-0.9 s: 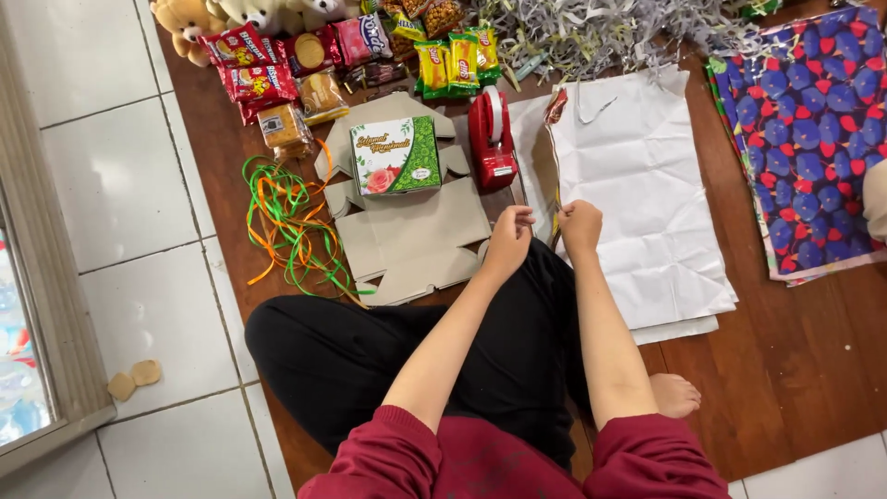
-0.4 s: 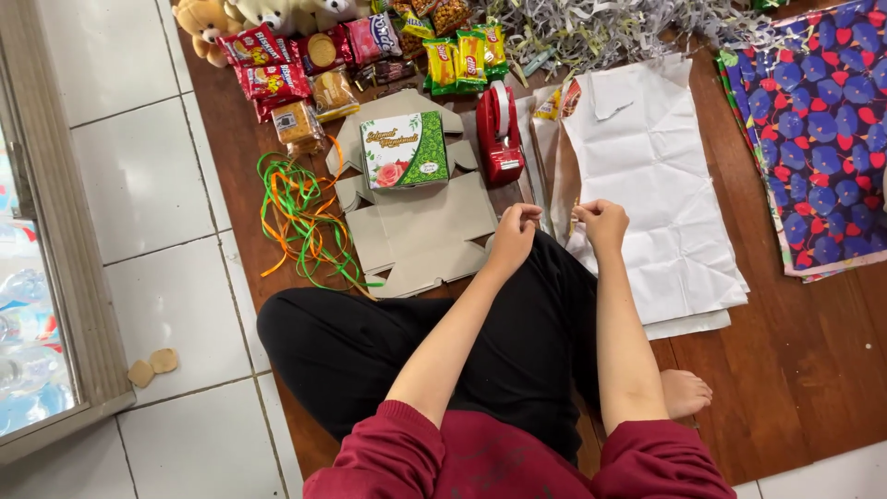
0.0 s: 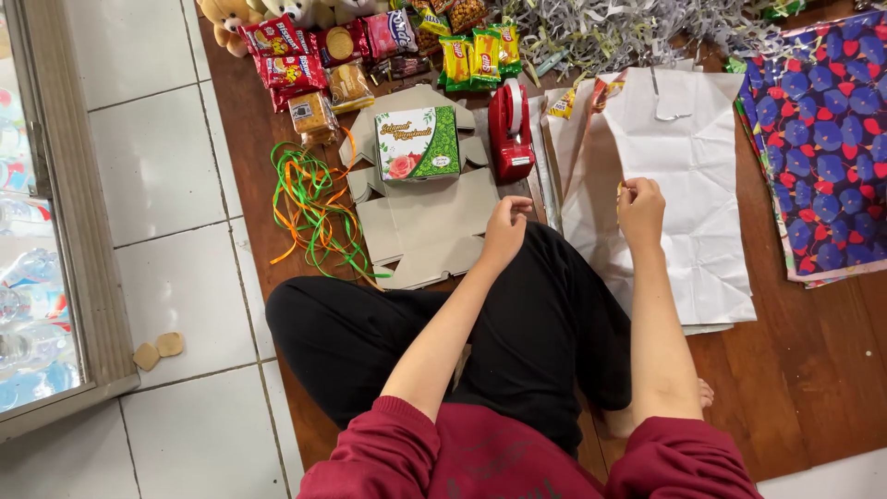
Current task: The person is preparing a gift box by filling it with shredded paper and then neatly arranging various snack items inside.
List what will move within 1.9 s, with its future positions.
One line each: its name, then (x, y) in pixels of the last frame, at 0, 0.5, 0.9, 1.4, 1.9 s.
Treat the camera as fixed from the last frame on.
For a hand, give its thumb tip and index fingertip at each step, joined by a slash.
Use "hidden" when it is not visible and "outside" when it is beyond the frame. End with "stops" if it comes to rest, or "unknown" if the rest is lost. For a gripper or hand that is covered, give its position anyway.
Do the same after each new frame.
white-backed wrapping paper sheet: (679, 198) (677, 173) (671, 156) (570, 154) (456, 230)
left hand: (521, 216)/(532, 204) (551, 198)/(566, 185) (562, 158)/(567, 156) (387, 170)/(390, 161) (327, 207)/(335, 194)
right hand: (623, 194)/(622, 191) (631, 177)/(629, 170) (617, 175)/(611, 162) (533, 226)/(524, 215) (427, 315)/(419, 311)

